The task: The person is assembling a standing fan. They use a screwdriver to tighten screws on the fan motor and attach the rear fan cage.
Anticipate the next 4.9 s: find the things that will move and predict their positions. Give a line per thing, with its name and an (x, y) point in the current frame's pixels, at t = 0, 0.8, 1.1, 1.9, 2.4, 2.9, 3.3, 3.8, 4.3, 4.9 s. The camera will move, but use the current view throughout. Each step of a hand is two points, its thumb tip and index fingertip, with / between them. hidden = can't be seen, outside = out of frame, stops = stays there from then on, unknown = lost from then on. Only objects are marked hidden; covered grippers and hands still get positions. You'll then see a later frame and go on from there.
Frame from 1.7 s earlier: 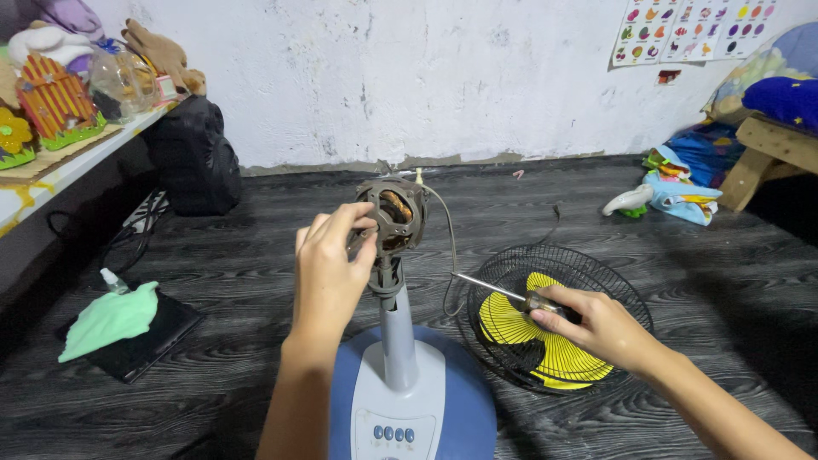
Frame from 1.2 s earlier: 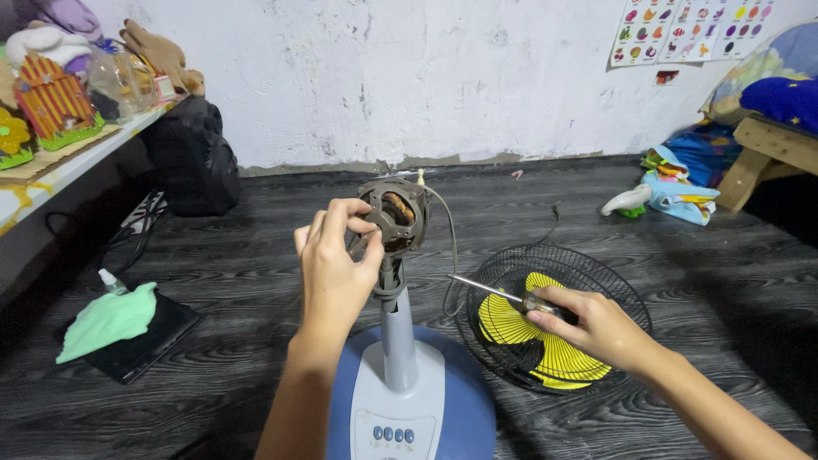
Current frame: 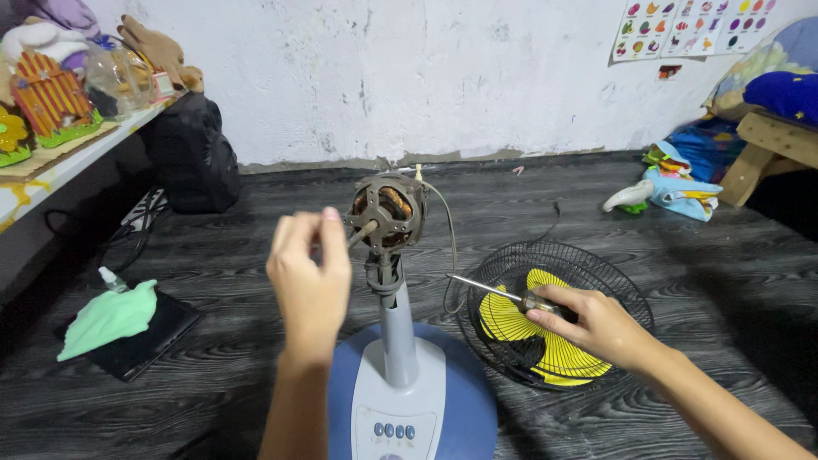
left hand: (332, 216)/(337, 225) (379, 257)/(363, 209) (365, 272)/(359, 239) (338, 271)/(302, 216) (338, 274)/(308, 222) (379, 286)/(373, 260) (393, 244)/(365, 245) (389, 255)/(373, 258) (365, 264)/(335, 243) (388, 241)/(331, 231)
right hand: (533, 316)/(531, 293) (530, 321)/(529, 296) (529, 320)/(527, 298) (532, 325)/(529, 301) (532, 324)/(529, 299) (527, 324)/(529, 301) (529, 330)/(529, 306) stops

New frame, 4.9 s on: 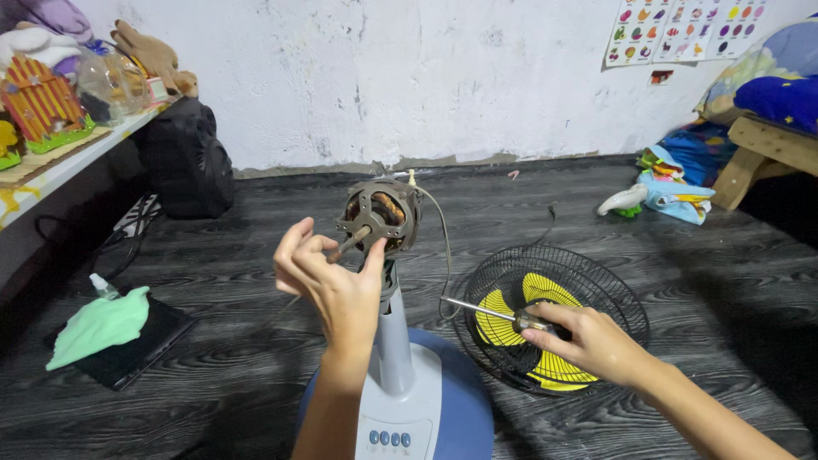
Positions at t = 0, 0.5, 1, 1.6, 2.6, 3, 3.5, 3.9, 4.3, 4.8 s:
screwdriver: (518, 319) (519, 316) (514, 318) (514, 321) (510, 318) (508, 320) (510, 319) (513, 303) (508, 327) (540, 436)
left hand: (383, 244)/(325, 234) (378, 257)/(310, 236) (356, 266)/(275, 224) (367, 279)/(320, 239) (289, 234)/(321, 225) (363, 249)/(348, 243) (351, 256)/(349, 238) (363, 245)/(353, 224) (383, 245)/(373, 223) (322, 293)/(338, 287)
right hand: (528, 338)/(527, 313) (530, 335)/(527, 311) (526, 336)/(523, 313) (525, 338)/(521, 317) (521, 336)/(517, 316) (517, 338)/(517, 317) (521, 337)/(518, 315) (523, 323)/(521, 298) (515, 344)/(523, 332) (535, 450)/(547, 420)

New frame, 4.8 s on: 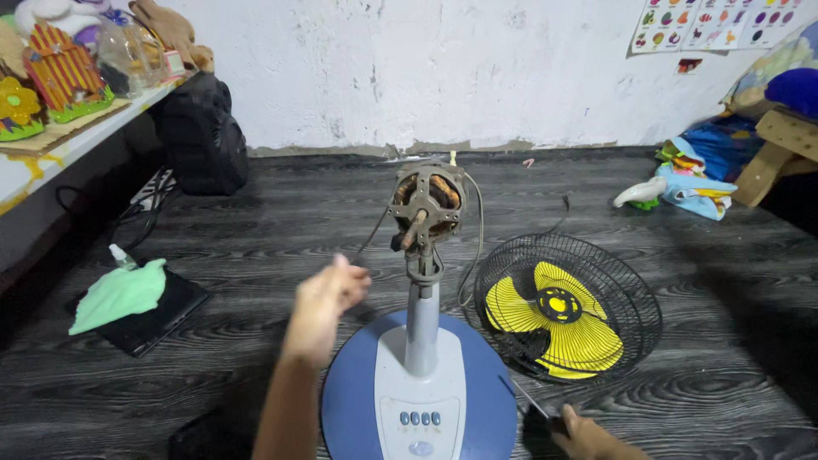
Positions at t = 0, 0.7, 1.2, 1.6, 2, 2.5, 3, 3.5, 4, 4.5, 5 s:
screwdriver: (550, 419) (485, 408) (442, 415) (458, 414) (451, 412) (445, 406) (452, 412) (454, 404) (461, 373) (514, 305) (534, 293)
round black motor cover with handle: (211, 437) (211, 437) (211, 437) (211, 437) (212, 449) (248, 437) (248, 432) (246, 428) (263, 298) (339, 219) (320, 217)
left hand: (343, 271)/(358, 266) (320, 345)/(320, 357) (279, 417)/(277, 401) (266, 426)/(247, 416) outside/(203, 453) outside outside/(203, 440) (281, 453)/(200, 436) (322, 318)/(217, 305) (407, 252)/(276, 223) (403, 253)/(256, 226)
right hand: (545, 432)/(556, 404) (492, 427)/(497, 414) (453, 431)/(450, 416) (467, 430)/(469, 417) (461, 426)/(458, 409) (451, 422)/(451, 408) (455, 429)/(458, 414) (455, 422)/(460, 411) (450, 391)/(473, 389) (487, 318)/(493, 316) (502, 298)/(503, 299)

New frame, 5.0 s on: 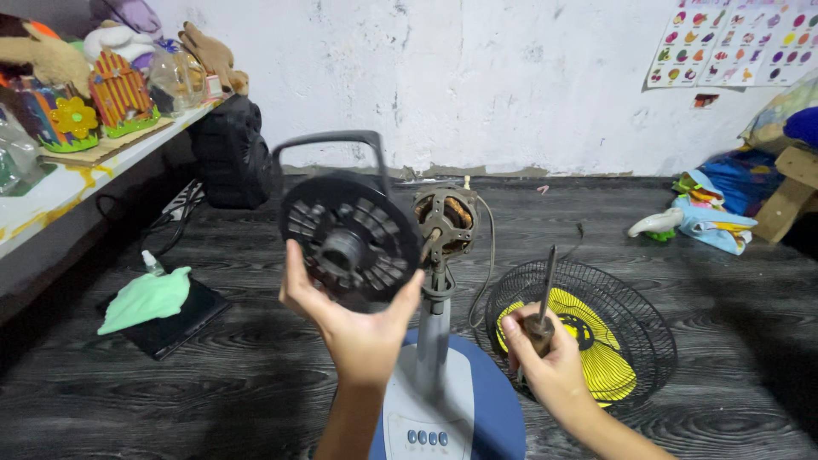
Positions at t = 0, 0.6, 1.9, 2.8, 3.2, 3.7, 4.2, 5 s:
screwdriver: (539, 322) (533, 300) (504, 251) (527, 252) (527, 257) (531, 253) (528, 258) (528, 277)
round black motor cover with handle: (348, 243) (425, 254) (435, 235) (450, 243) (455, 241) (453, 240) (454, 243) (464, 251)
left hand: (416, 277)/(289, 245) (473, 292)/(377, 247) (442, 259)/(397, 219) (454, 261)/(407, 228) (453, 267)/(411, 224) (450, 266)/(408, 226) (452, 267)/(408, 223) (316, 276)/(316, 277)
right hand: (508, 325)/(509, 326) (500, 304)/(495, 281) (481, 261)/(492, 236) (501, 260)/(504, 257) (502, 263)/(506, 266) (505, 258)/(507, 262) (501, 264)/(505, 267) (506, 281)/(506, 273)

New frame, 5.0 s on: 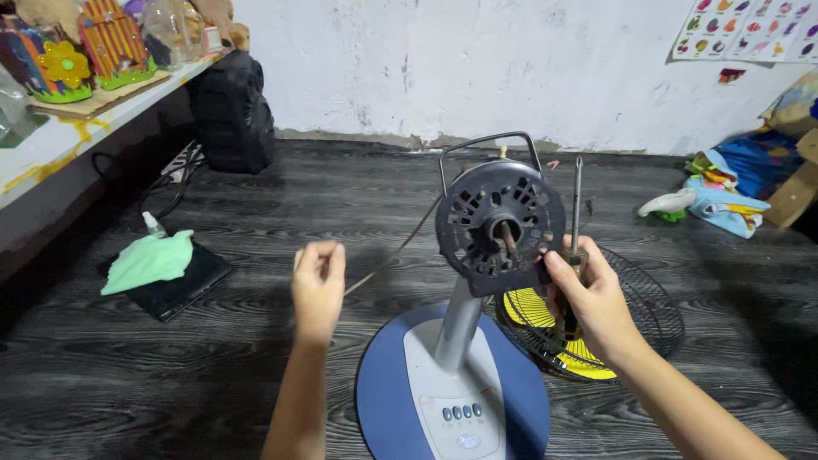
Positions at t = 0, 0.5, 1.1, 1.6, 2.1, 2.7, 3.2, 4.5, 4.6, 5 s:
screwdriver: (574, 256) (598, 276) (477, 455) (461, 447) (444, 408) (476, 362) (509, 347) (591, 317) (609, 301) (621, 293)
small metal screw: hidden hidden hidden hidden hidden (395, 280) (418, 252) (515, 204) (538, 191) (554, 174)
left hand: (342, 246)/(341, 248) (286, 373)/(290, 361) (307, 437)/(296, 418) (308, 420)/(312, 417) (350, 340)/(363, 337) (390, 278)/(400, 279) (408, 252)/(420, 251) (449, 224)/(434, 203) (481, 243)/(420, 203) (532, 290)/(433, 218)
right hand: (551, 258)/(548, 250) (592, 265)/(594, 268) (456, 435)/(466, 444) outside/(456, 455) (449, 429)/(443, 390) (483, 389)/(476, 350) (517, 378)/(505, 335) (618, 335)/(596, 302) (635, 322)/(612, 295) (645, 312)/(622, 285)

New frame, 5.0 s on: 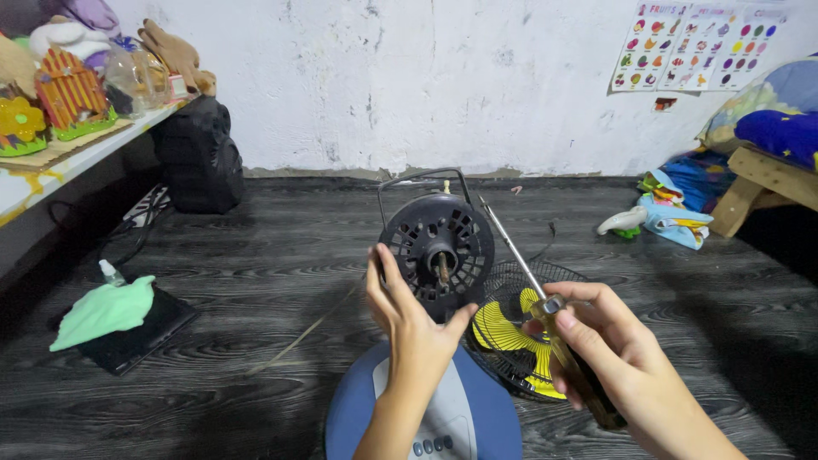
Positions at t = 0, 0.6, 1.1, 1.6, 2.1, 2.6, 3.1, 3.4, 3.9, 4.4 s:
screwdriver: (547, 304) (545, 312) (544, 312) (543, 313) (544, 310) (547, 311) (547, 310) (547, 311) (550, 302) (576, 304)
left hand: (474, 307)/(378, 247) (472, 304)/(383, 230) (468, 283)/(375, 226) (473, 284)/(380, 228) (472, 284)/(380, 228) (468, 281)/(378, 223) stops
right hand: (566, 319)/(549, 296) (563, 331)/(547, 305) (561, 331)/(545, 306) (559, 328)/(544, 304) (561, 328)/(546, 305) (563, 328)/(547, 304) (562, 326)/(548, 302) (562, 329)/(550, 304) (562, 354)/(559, 291) (605, 359)/(604, 303)

